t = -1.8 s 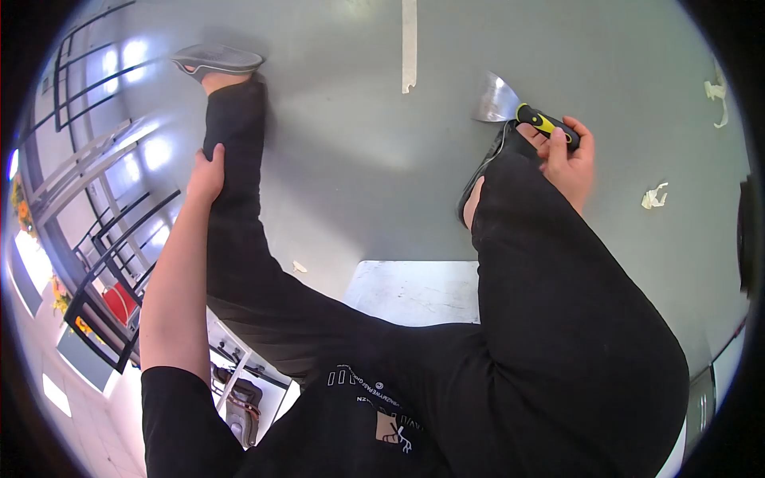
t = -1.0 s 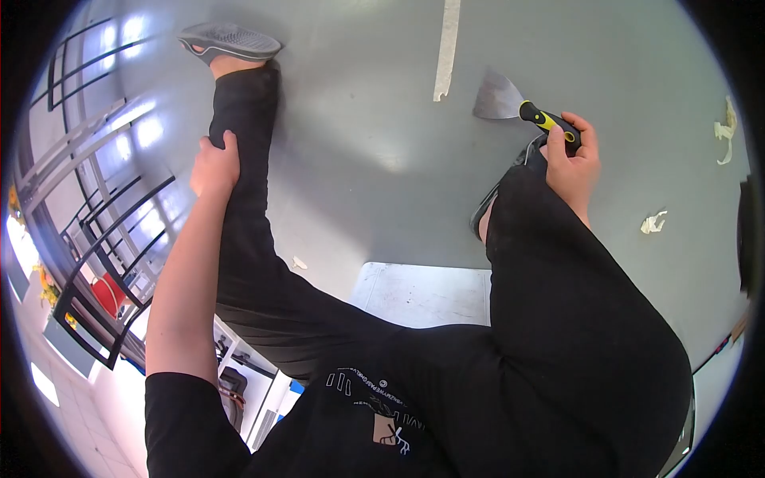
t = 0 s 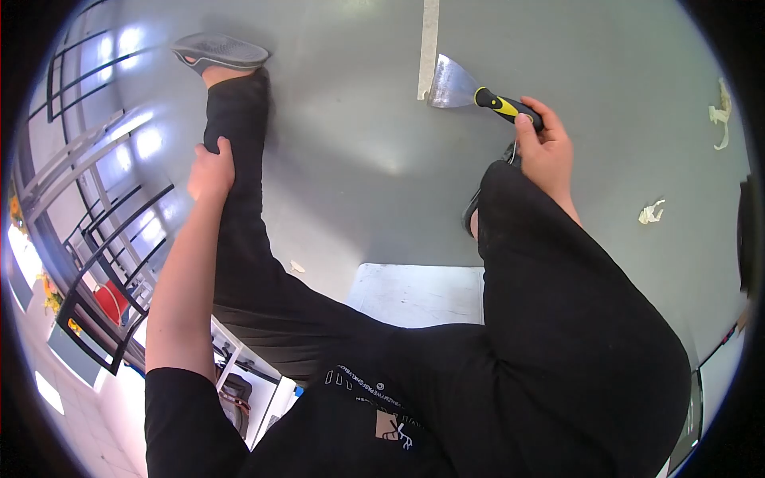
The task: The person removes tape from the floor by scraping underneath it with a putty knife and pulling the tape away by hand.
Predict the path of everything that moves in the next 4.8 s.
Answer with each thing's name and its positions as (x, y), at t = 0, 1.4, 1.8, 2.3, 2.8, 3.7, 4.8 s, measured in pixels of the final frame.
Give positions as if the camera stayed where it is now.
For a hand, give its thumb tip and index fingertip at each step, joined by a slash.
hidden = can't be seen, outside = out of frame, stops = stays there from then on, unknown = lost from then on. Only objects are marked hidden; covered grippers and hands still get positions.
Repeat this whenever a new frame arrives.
putty knife with black and yellow handle: (482, 97) (416, 152) (401, 138) (394, 151) (396, 148) (411, 106) (417, 155)
left hand: (222, 138)/(201, 151) (414, 162)/(420, 185) (401, 148)/(407, 173) (394, 155)/(399, 180) (397, 153)/(400, 178) (412, 122)/(415, 149) (420, 156)/(424, 183)
right hand: (521, 119)/(524, 106) (527, 154)/(526, 145) (520, 156)/(544, 122) (508, 161)/(524, 120) (506, 159)/(514, 125) stops

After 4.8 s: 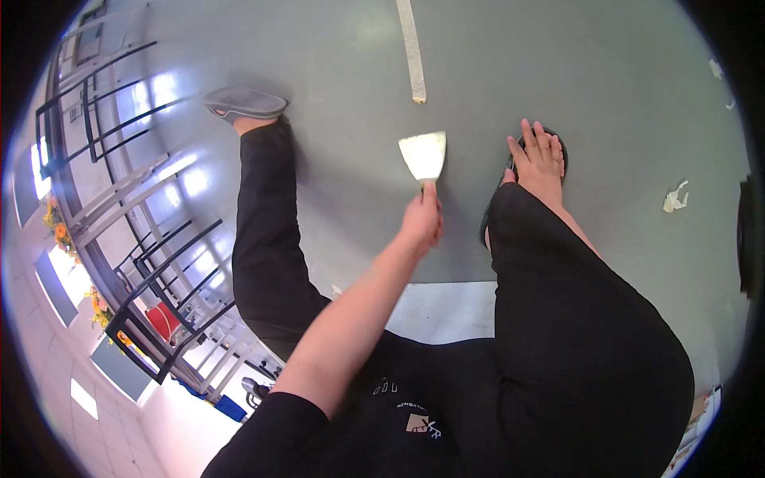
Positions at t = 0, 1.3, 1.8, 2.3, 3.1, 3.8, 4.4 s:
putty knife with black and yellow handle: (427, 178) (229, 358) (318, 338) (381, 319) (322, 269) (160, 324) (199, 262)
white box stool: (445, 311) (445, 311) (445, 311) (451, 302) (433, 237) (436, 227) (436, 227)
left hand: (429, 178)/(437, 202) (247, 353)/(246, 344) (345, 304)/(352, 297) (370, 307)/(371, 304) (320, 274)/(331, 268) (165, 333)/(173, 318) (199, 273)/(226, 280)
right hand: (512, 172)/(513, 139) (572, 231)/(585, 193) (549, 279)/(561, 255) (524, 278)/(528, 278) (574, 277)/(561, 278) (621, 288)/(611, 266) (671, 363)/(677, 327)

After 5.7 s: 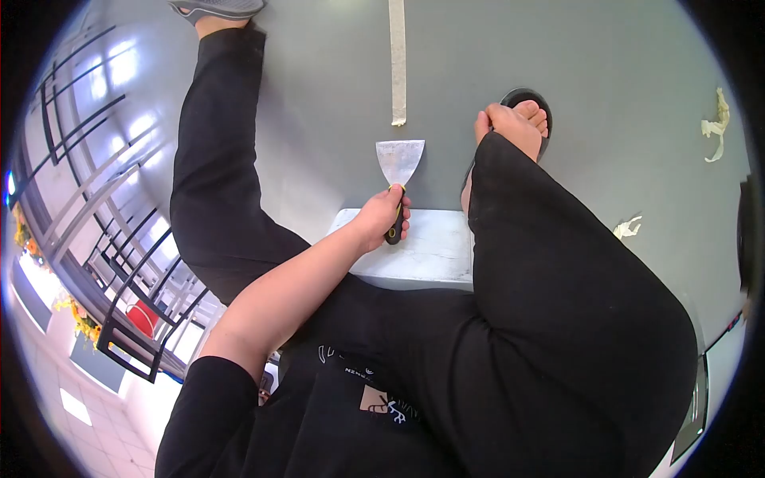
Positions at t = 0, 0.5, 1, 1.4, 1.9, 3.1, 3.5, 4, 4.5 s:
putty knife with black and yellow handle: (398, 184) (403, 191) (406, 171) (405, 162) (405, 160) (400, 160) (400, 158) (396, 164) (388, 147)
left hand: (398, 184)/(408, 204) (403, 184)/(409, 207) (405, 171)/(412, 195) (404, 166)/(411, 190) (402, 160)/(412, 187) (396, 154)/(406, 183) (396, 149)/(407, 177) (397, 158)/(403, 185) (385, 145)/(395, 166)

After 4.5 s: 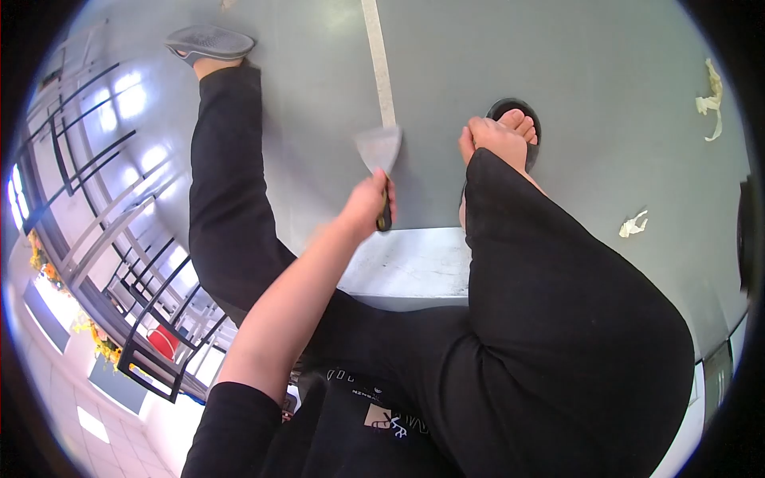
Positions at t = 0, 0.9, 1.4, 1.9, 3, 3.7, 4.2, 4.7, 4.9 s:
putty knife with black and yellow handle: (382, 172) (400, 200) (403, 213) (397, 195) (395, 178) (369, 80) (370, 69) (354, 69) (347, 139)
left hand: (379, 171)/(391, 190) (399, 194)/(407, 215) (401, 198)/(410, 222) (398, 186)/(404, 211) (392, 176)/(402, 192) (367, 79)/(377, 96) (366, 67)/(379, 83) (347, 71)/(362, 84) (339, 135)/(356, 149)

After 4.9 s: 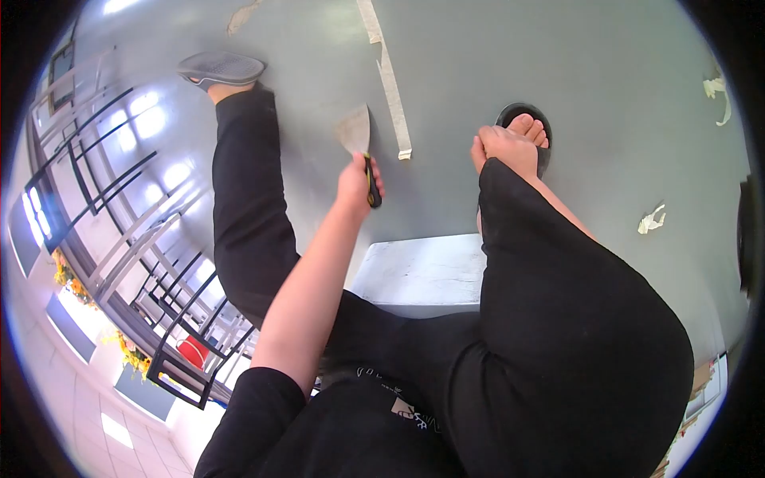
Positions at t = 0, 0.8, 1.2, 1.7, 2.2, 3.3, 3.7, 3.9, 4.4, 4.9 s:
putty knife with black and yellow handle: (363, 154) (423, 221) (422, 222) (415, 201) (413, 190) (411, 212) (403, 194) (400, 193) (417, 222) (411, 197)
left hand: (356, 151)/(373, 163) (419, 212)/(428, 229) (418, 213)/(428, 232) (413, 201)/(423, 221) (406, 184)/(420, 205) (405, 202)/(417, 224) (401, 190)/(413, 213) (396, 183)/(407, 206) (413, 212)/(422, 236) (405, 186)/(417, 209)

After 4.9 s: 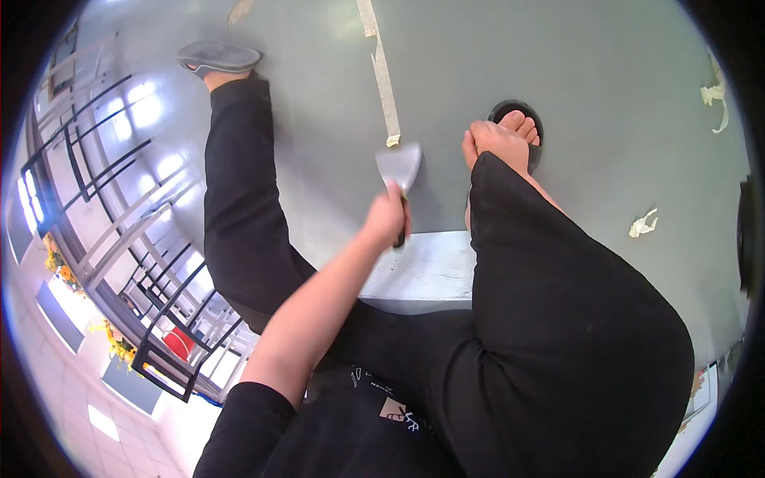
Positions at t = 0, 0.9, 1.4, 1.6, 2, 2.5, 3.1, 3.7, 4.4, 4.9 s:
putty knife with black and yellow handle: (399, 191) (403, 204) (401, 186) (409, 197) (425, 142) (463, 135) (434, 136) (450, 131) (434, 132) (437, 134)
left hand: (394, 180)/(405, 203) (397, 191)/(412, 214) (395, 178)/(403, 193) (412, 201)/(412, 210) (427, 158)/(431, 157) (241, 142)/(215, 125) (238, 137)/(208, 144) (239, 136)/(208, 144) (233, 126)/(201, 134) (235, 87)/(223, 111)
right hand: (469, 135)/(479, 141) (469, 134)/(481, 142) (471, 136)/(482, 141) (468, 135)/(480, 141) (428, 145)/(447, 168) (482, 152)/(478, 129) (456, 145)/(450, 128) (470, 140)/(468, 127) (451, 141)/(446, 129) (453, 143)/(454, 131)

